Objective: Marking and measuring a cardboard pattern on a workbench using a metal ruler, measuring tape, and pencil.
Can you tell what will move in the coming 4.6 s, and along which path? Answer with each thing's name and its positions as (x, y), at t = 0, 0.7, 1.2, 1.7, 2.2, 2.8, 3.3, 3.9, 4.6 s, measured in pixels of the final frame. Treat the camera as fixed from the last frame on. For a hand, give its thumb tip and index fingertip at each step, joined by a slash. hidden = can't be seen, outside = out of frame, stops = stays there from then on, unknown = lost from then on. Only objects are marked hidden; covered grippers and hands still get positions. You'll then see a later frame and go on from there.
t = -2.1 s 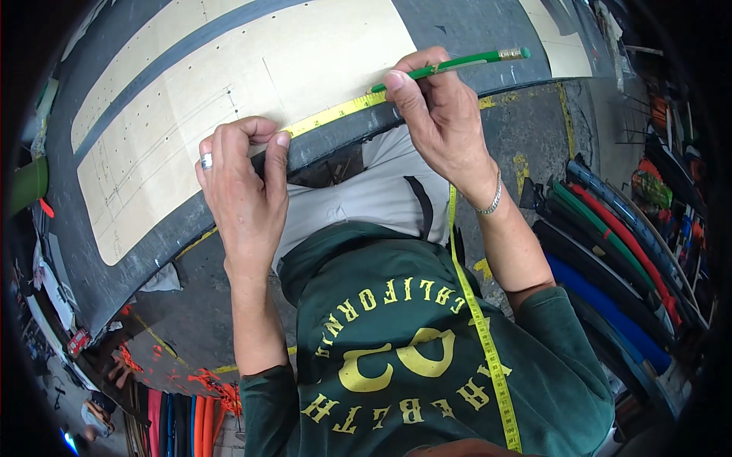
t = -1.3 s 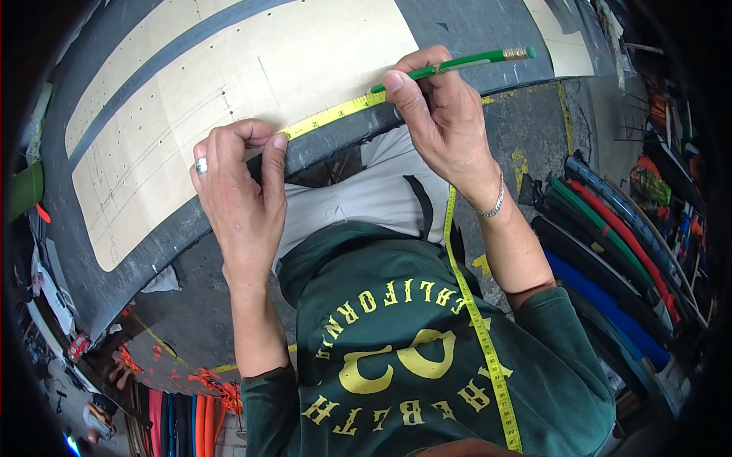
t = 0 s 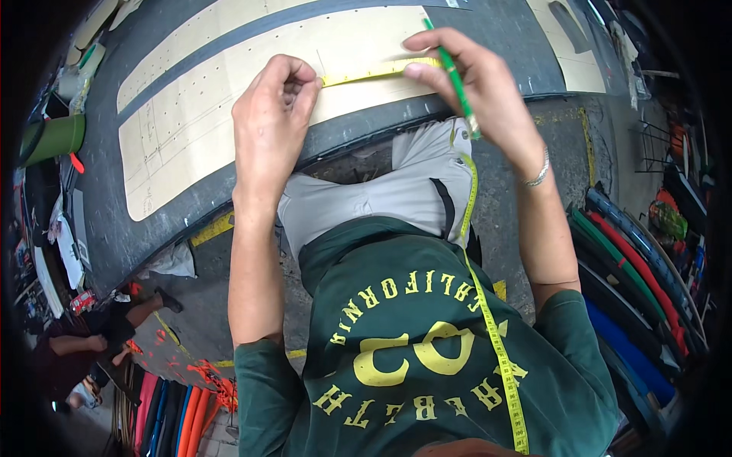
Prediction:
green pencil: (453, 74) (473, 59) (470, 47) (421, 27) (423, 27) (441, 28) (456, 30) (453, 31) (456, 40)
yellow measuring tape: (463, 231) (456, 214) (455, 207) (453, 206) (452, 201) (453, 203) (459, 198) (459, 196) (466, 219)
left hand: (316, 82)/(308, 76) (319, 82)/(306, 81) (320, 88)/(339, 79) (321, 88)/(340, 81) (322, 88)/(342, 81) (322, 88)/(341, 78) (320, 90)/(338, 80) (318, 92)/(338, 81) (318, 76)/(324, 66)
right hand: (409, 76)/(411, 52) (445, 47)/(452, 39) (440, 42)/(442, 22) (383, 43)/(388, 38) (382, 48)/(387, 43) (400, 39)/(402, 40) (417, 41)/(423, 43) (409, 49)/(418, 49) (423, 27)/(421, 14)

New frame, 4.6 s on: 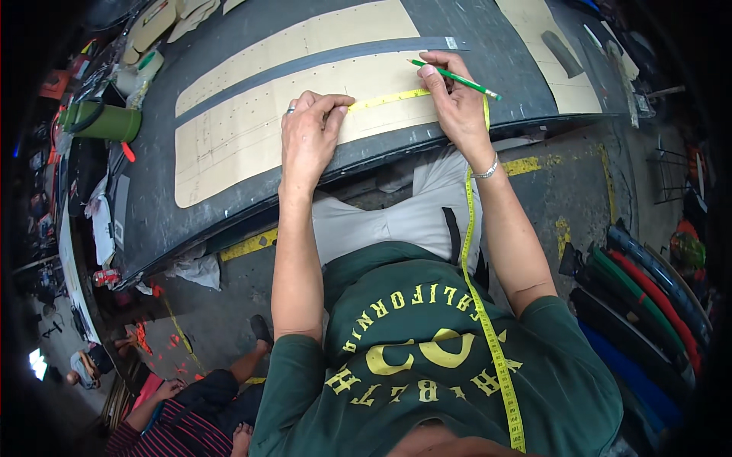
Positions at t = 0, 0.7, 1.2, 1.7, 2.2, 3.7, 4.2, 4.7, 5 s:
green pencil: (455, 78) (402, 105) (444, 29) (460, 25) (475, 21) (354, 141) (367, 130) (388, 124) (389, 123)
yellow measuring tape: (469, 234) (473, 252) (473, 232) (450, 231) (440, 225) (415, 260) (408, 256) (402, 247) (400, 246)
beige cardboard pattern: (292, 89) (292, 89) (306, 98) (307, 100) (342, 81) (313, 112) stops
left hand: (347, 109)/(352, 101) (344, 104)/(341, 95) (254, 115)/(220, 114) (266, 98)/(226, 99) (282, 70)/(261, 36) (302, 177)/(290, 169) (300, 180)/(291, 176) stops
right hand: (427, 68)/(427, 58) (391, 106)/(391, 87) (413, 24)/(419, 26) outside (444, 21)/(460, 20) (332, 150)/(339, 139) (343, 140)/(351, 130) (359, 136)/(369, 127) (359, 133)/(369, 123)

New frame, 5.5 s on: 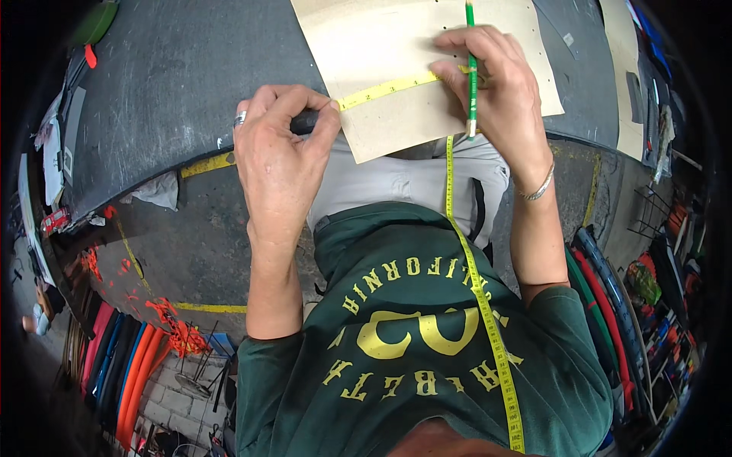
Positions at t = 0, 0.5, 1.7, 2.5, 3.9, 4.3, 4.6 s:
green pencil: (472, 69) (445, 60) (476, 51) (476, 54) outside outside outside
yellow measuring tape: (461, 238) (461, 238) (457, 237) (456, 232) (442, 223) (437, 215) (430, 202)
left hand: (331, 109)/(320, 105) (336, 109)/(325, 109) (335, 110)/(324, 107) (333, 111)/(325, 109) (316, 54)/(306, 53) stops
right hand: (437, 63)/(446, 47) (392, 74)/(393, 64) (425, 64)/(429, 64) (420, 73)/(423, 71) outside/(407, 1) outside outside

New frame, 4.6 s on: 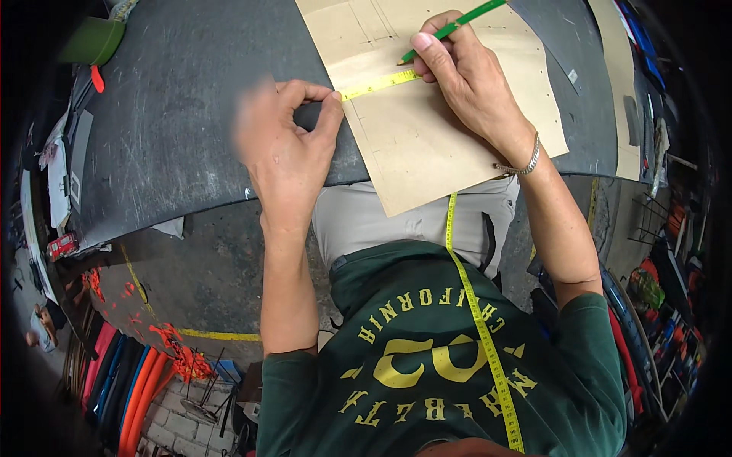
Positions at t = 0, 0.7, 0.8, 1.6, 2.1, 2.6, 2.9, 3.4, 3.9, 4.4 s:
green pencil: (453, 26) (432, 40) (440, 38) (437, 36) (471, 37) (461, 39) (460, 39) (591, 74) (564, 51) (594, 223)
yellow measuring tape: (450, 247) (447, 245) (447, 245) (447, 246) (451, 245) (450, 244) (450, 245) (483, 313) stops
beige cardboard pattern: (400, 97) (400, 97) (400, 97) (400, 97) (400, 97) (400, 97) (400, 97) (400, 97) (466, 83) (464, 51)
long metal ruler: (549, 43) (549, 43) (549, 43) (549, 43) (549, 43) (549, 43) (549, 43) (536, 28) (526, 17) (547, 91)
left hand: (339, 100)/(329, 101) (340, 100)/(328, 100) (341, 100)/(329, 101) (341, 99)/(329, 101) (337, 99)/(327, 101) (334, 99)/(325, 100) (336, 99)/(326, 99) (340, 257)/(335, 245) (368, 184)/(362, 93) (392, 130)/(393, 80)
right hand: (428, 42)/(429, 45) (386, 69)/(390, 61) (392, 65)/(396, 58) (392, 68)/(396, 61) (420, 57)/(424, 54) (415, 61)/(418, 59) (411, 63)/(418, 61) (564, 36)/(551, 27) (548, 46)/(566, 53) (588, 179)/(571, 193)

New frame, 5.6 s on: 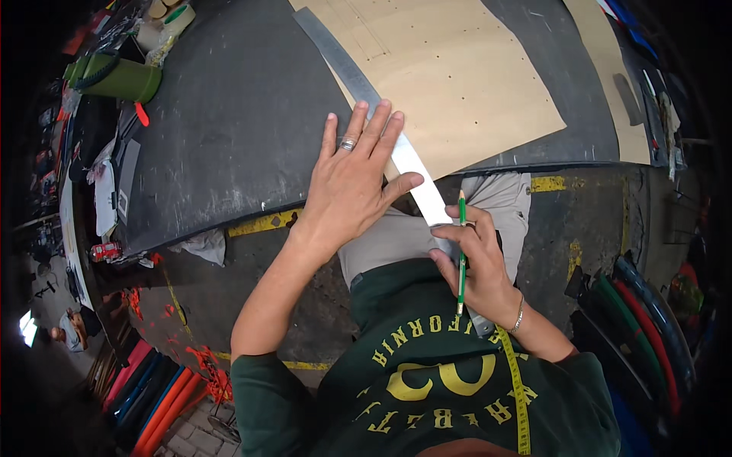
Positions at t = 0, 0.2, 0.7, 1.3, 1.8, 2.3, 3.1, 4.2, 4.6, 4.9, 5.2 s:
green pencil: (462, 251) (446, 242) (453, 172) (447, 176) (449, 179) (451, 179) (472, 169) (465, 174) (457, 137) (438, 113) (459, 188)
beige cardboard pattern: (429, 63) (440, 87) stops
long metal ruler: (403, 154) (391, 156) (390, 150) (394, 154) (394, 154) (396, 154) (404, 149) (410, 148) (411, 148) (412, 145) (403, 131)
left hand: (425, 184)/(397, 113) (387, 145)/(362, 82) (374, 135)/(340, 55) (377, 130)/(340, 52) (374, 134)/(344, 54) (382, 127)/(335, 55) (392, 126)/(340, 53) (397, 114)/(346, 46) (395, 115)/(345, 46) (398, 116)/(349, 45) (390, 123)/(359, 48)
right hand: (438, 258)/(440, 230) (430, 237)/(426, 210) (432, 162)/(436, 159) (430, 167)/(436, 161) (431, 168)/(436, 162) (432, 167)/(438, 161) (450, 156)/(456, 155) (445, 161)/(451, 159) (431, 128)/(438, 131) (413, 103)/(421, 104) (438, 191)/(439, 166)

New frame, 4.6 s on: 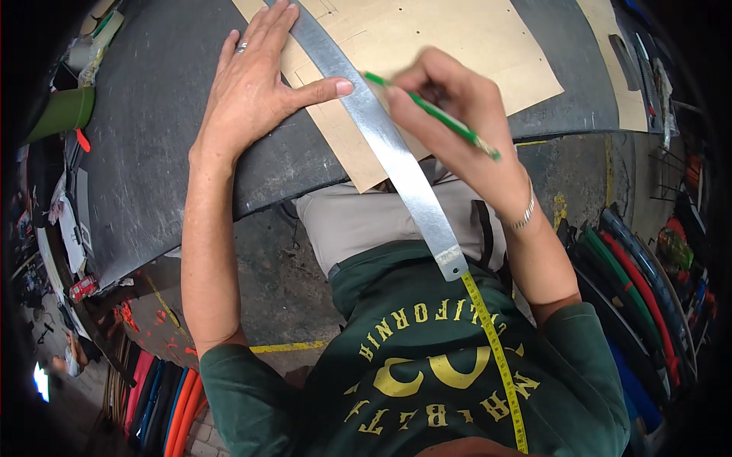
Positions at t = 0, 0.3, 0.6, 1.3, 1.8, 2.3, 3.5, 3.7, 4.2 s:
green pencil: (432, 111) (406, 82) (439, 175) (527, 251) (494, 240) (476, 229) (523, 166) (527, 170) (526, 172)
beige cardboard pattern: (400, 34) (400, 34) (400, 34) (356, 1) (316, 74) (315, 83) (365, 105) (369, 110) (377, 109)
long metal ruler: (375, 123) (376, 120) (363, 106) (414, 58) (429, 77) (417, 79) (446, 119) (449, 122) (451, 123)
left hand: (351, 88)/(282, 14) (354, 89)/(287, 13) (346, 98)/(300, 14) outside (149, 208)/(146, 189) (315, 116)/(297, 31) (425, 103)/outside (421, 105)/outside (430, 103)/outside
right hand: (398, 102)/(407, 105) (372, 73)/(383, 72) (413, 181)/(412, 151) (508, 253)/(516, 234) (472, 243)/(479, 216) (458, 232)/(460, 209) (510, 150)/(524, 152) (512, 154)/(526, 156) (512, 157)/(522, 155)

